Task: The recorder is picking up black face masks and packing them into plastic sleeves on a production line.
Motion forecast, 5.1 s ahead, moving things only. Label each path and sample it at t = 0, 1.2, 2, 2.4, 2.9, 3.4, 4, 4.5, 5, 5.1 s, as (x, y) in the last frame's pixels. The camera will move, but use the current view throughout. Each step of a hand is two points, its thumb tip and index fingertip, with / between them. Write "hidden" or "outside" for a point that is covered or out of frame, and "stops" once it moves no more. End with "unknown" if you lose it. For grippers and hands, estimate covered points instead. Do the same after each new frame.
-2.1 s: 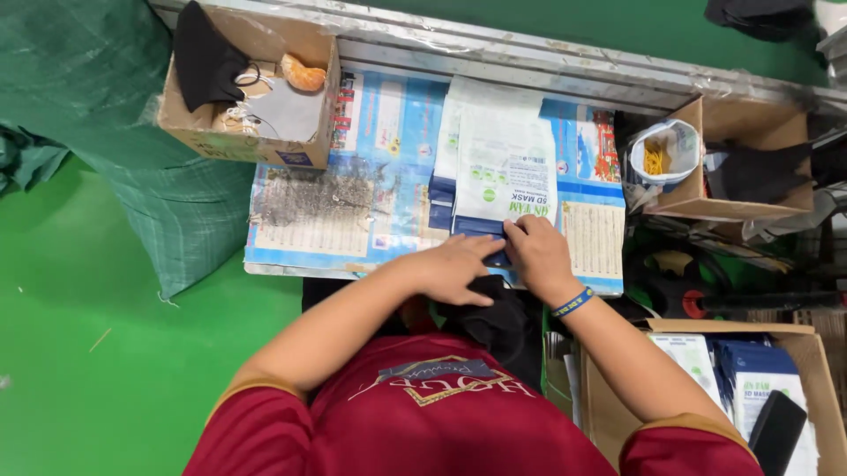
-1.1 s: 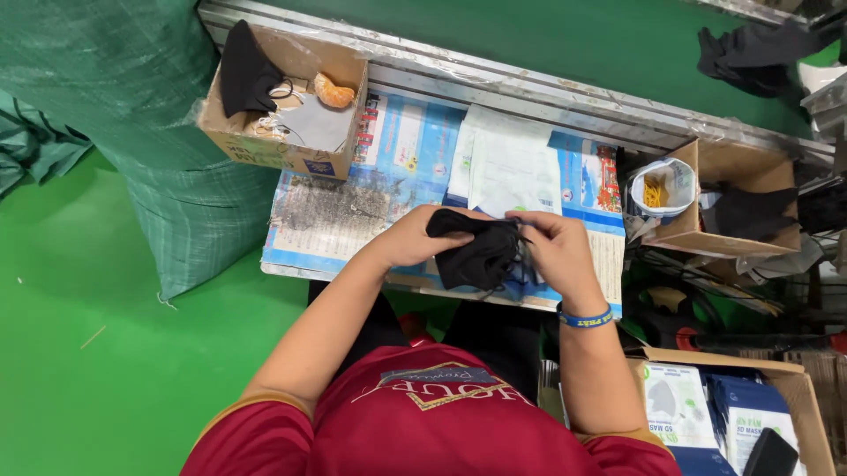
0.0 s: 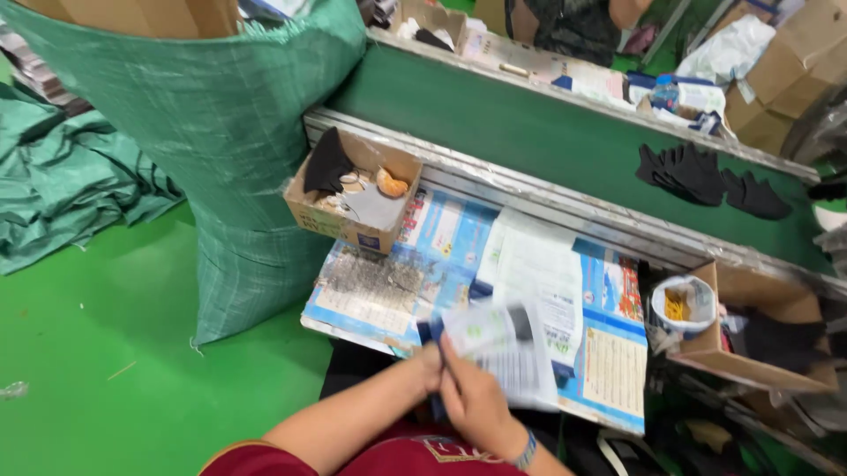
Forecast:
white and blue plastic mask sleeve: (496, 354) (525, 412) (524, 416) (535, 431) (398, 204) outside outside outside hidden hidden
stack of black face masks: (683, 173) (683, 173) (683, 173) (683, 173) (683, 173) (689, 172) (543, 146) (529, 199) (408, 309) (405, 312)
left hand: (476, 329)/(499, 329) (507, 389)/(495, 383) (511, 399)/(501, 387) (522, 416)/(506, 403) (366, 186)/(376, 183) (416, 309)/(414, 289) (519, 156)/(495, 154) (514, 220)/(507, 164) (400, 327)/(397, 278) (406, 338)/(398, 283)
right hand: (446, 378)/(444, 337) (554, 392)/(549, 382) (544, 406)/(548, 398) (563, 422)/(565, 414) (621, 376)/(608, 372) (690, 193)/(725, 188) (554, 170)/(556, 170) (533, 228)/(528, 214) (417, 325)/(425, 312) (418, 328)/(422, 302)

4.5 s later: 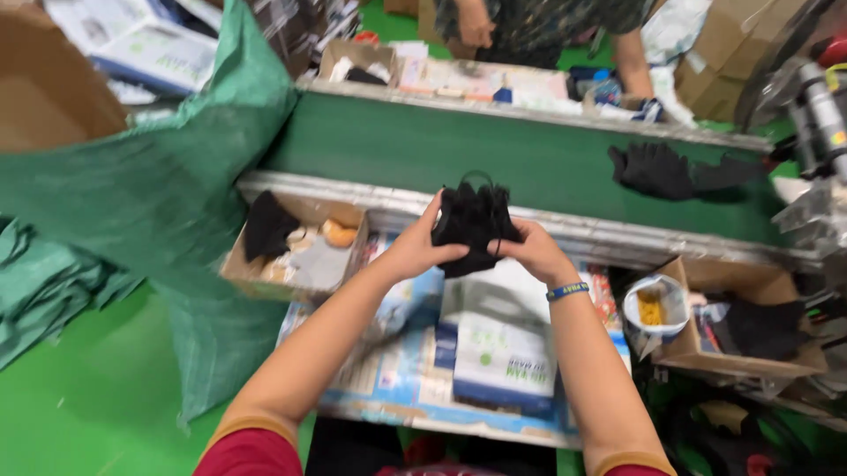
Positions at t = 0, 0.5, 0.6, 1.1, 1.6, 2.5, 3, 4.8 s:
stack of black face masks: (472, 229) (365, 372) (357, 382) (371, 376) (387, 459) outside outside hidden
white and blue plastic mask sleeve: (506, 337) (506, 337) (506, 337) (506, 337) (506, 337) (518, 345) (522, 374) hidden
left hand: (464, 250)/(447, 190) (368, 385)/(355, 333) (373, 397)/(356, 339) (384, 396)/(366, 351) (375, 470)/(387, 431) (473, 475)/(470, 473) (470, 470)/(488, 447) (438, 438)/(448, 412)
right hand: (492, 248)/(485, 233) (390, 372)/(397, 355) (388, 379)/(387, 352) (382, 391)/(383, 341) (455, 436)/(448, 417) (522, 413)/(526, 413) (504, 393)/(489, 381) unknown

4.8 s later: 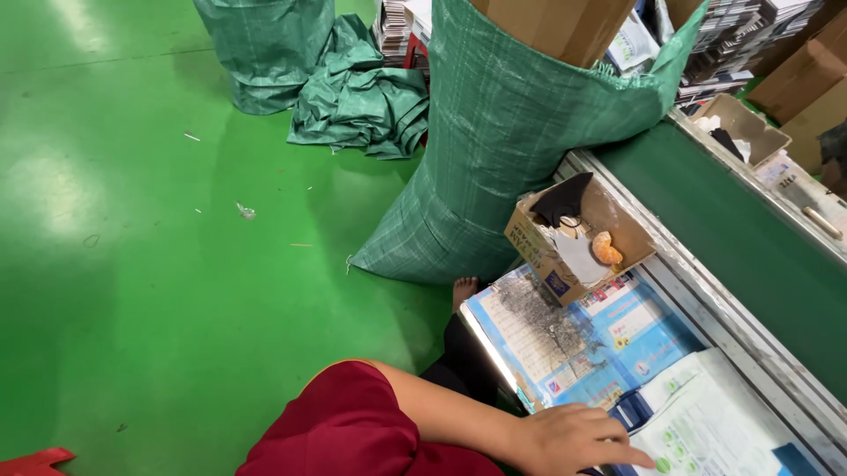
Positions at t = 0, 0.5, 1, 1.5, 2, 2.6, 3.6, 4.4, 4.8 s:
stack of black face masks: hidden hidden outside outside outside outside (602, 403) (555, 466) (558, 460)
white and blue plastic mask sleeve: (708, 434) (708, 434) (708, 434) (708, 434) (708, 434) (708, 434) (663, 437) (648, 418) (653, 429)
left hand: outside/(631, 472) outside (634, 214)/(645, 203) (568, 360)/(576, 332) (684, 320)/(695, 299) (829, 361)/(836, 297) (577, 408)/(601, 370) (542, 458)/(561, 457) (546, 447)/(564, 441)

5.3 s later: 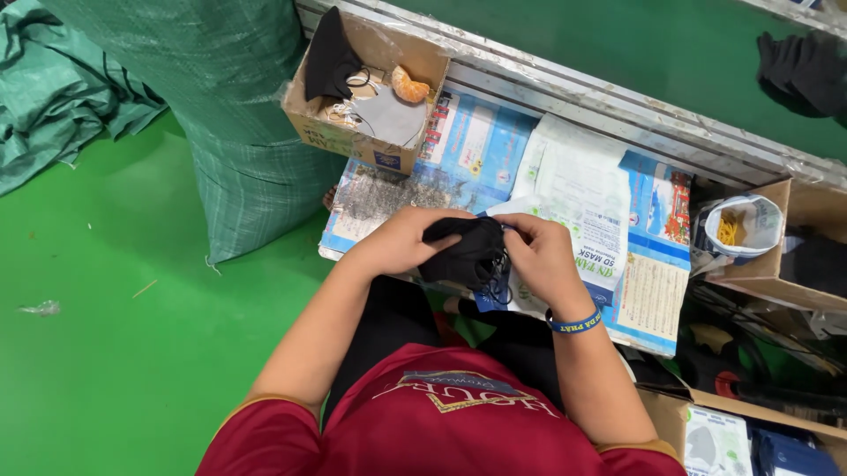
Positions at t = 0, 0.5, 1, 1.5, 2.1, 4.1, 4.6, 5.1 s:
white and blue plastic mask sleeve: (532, 245) (520, 221) (499, 258) (507, 331) (519, 322) hidden hidden hidden
left hand: (457, 243)/(473, 217) (462, 244)/(464, 221) (467, 288)/(487, 267) (476, 319)/(481, 303) (501, 302)/(484, 293) (421, 182)/(427, 175) unknown
right hand: (507, 233)/(494, 222) (471, 241)/(478, 204) (460, 296)/(459, 282) (495, 318)/(493, 303) (570, 288)/(562, 287) unknown

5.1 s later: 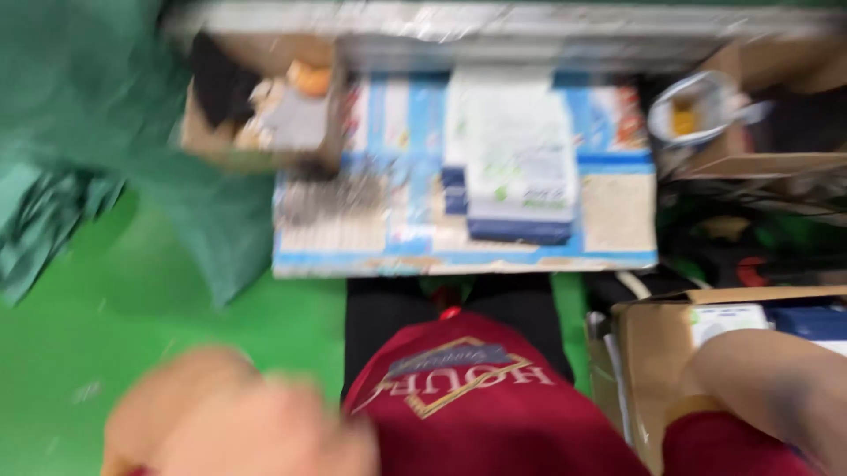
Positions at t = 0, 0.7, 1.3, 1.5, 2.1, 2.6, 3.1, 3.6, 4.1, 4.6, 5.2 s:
stack of black face masks: hidden outside (465, 2) outside (392, 249) (409, 250) (364, 259) (513, 334) (523, 346) (485, 298) (427, 258)
white and blue plastic mask sleeve: (519, 156) (519, 156) (519, 156) (519, 156) (519, 156) (519, 156) (519, 156) (512, 186) (520, 191) (511, 224) (492, 222)
left hand: (355, 342)/(369, 306) (365, 271)/(360, 262) (443, 14)/(414, 25) (494, 9)/outside (386, 267)/(365, 205) (392, 278)/(381, 245) (368, 280)/(362, 262) (497, 338)/(501, 323) (502, 337)/(507, 329) (474, 301)/(494, 278) (414, 255)/(413, 226)
right hand: (728, 316)/(741, 299) outside (497, 15)/outside (499, 8)/(504, 6) (405, 263)/(384, 209) (408, 281)/(408, 261) (538, 263)/(531, 253) (532, 250)/(534, 247) (544, 247)/(539, 239) (523, 235)/(500, 230) (498, 234)/(485, 208)

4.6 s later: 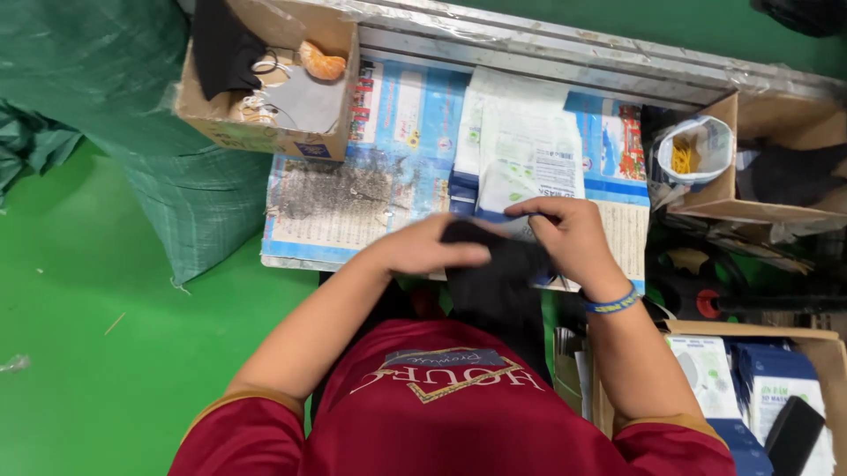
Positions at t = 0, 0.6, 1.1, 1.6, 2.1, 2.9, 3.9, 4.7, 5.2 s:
stack of black face masks: (492, 271) (442, 222) (466, 224) (423, 206) hidden hidden hidden hidden hidden
white and blue plastic mask sleeve: (527, 205) (513, 197) (533, 209) (510, 195) (485, 238) (499, 293) (524, 267) hidden hidden
left hand: (483, 272)/(504, 253) (430, 216)/(432, 188) (455, 228)/(475, 196) (440, 209)/(446, 195) (447, 241)/(469, 231) (489, 270)/(484, 234) (502, 243)/(504, 235) (392, 82)/(395, 69) outside
right hand: (537, 218)/(515, 209) (519, 209)/(511, 181) (507, 206)/(500, 188) (458, 234)/(461, 190) (453, 278)/(445, 241) (513, 272)/(511, 259) (563, 265)/(545, 247) outside outside

